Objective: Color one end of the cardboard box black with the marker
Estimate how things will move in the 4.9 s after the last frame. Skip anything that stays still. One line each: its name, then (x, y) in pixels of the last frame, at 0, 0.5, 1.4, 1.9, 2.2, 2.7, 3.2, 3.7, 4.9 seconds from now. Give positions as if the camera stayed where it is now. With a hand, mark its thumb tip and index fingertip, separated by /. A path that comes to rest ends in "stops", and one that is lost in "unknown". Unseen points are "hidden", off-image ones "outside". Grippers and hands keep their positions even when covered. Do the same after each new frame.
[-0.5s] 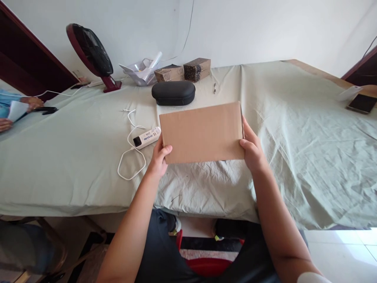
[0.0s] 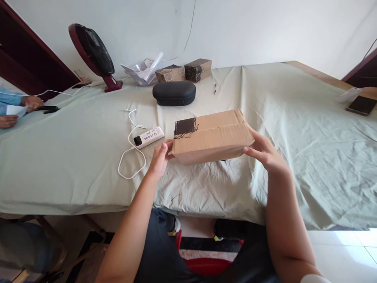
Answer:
cardboard box with a black-inked corner: (212, 138) (215, 133) (208, 131) (211, 127) (211, 128) (204, 130) (198, 139) (185, 140) (174, 141)
black marker pen: hidden (220, 157) (220, 157) (220, 157) (220, 157) (220, 157) hidden hidden (213, 146)
left hand: (166, 142)/(180, 145) (183, 157)/(185, 160) (177, 148)/(177, 131) (182, 156)/(169, 130) (183, 156)/(171, 135) (170, 164)/(161, 133) (165, 162)/(163, 130) (149, 143)/(153, 128) (144, 139)/(149, 130)

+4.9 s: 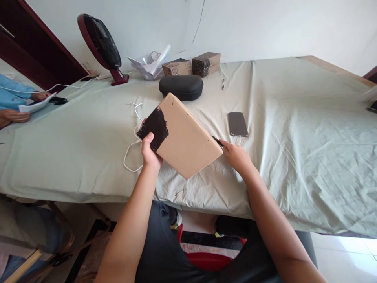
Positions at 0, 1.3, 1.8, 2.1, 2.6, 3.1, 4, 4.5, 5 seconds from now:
cardboard box with a black-inked corner: (180, 135) hidden (188, 125) (192, 130) (186, 134) (188, 138) (204, 141) (200, 138) (199, 135)
black marker pen: (219, 143) (235, 172) (236, 185) (231, 181) (233, 176) (245, 166) (260, 152) (263, 152) (267, 155)
right hand: (225, 147)/(220, 141) (226, 165)/(219, 162) (225, 176)/(215, 175) (220, 170)/(213, 170) (222, 165)/(216, 163) (234, 158)/(228, 154) (245, 143)/(240, 144) (248, 144)/(242, 148) (248, 147)/(241, 151)

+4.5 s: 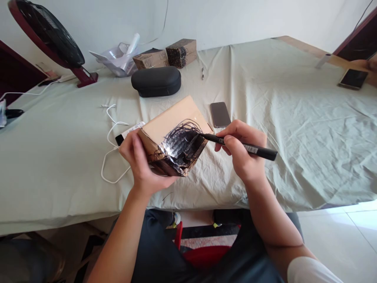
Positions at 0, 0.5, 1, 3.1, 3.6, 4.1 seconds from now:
black marker pen: (239, 146) (243, 149) (236, 161) (230, 121) (218, 134) (210, 138)
right hand: (225, 138)/(218, 143) (225, 141)/(218, 146) (221, 150)/(213, 156) (215, 128)/(216, 115) (220, 138)/(214, 132) (212, 139)/(205, 135)

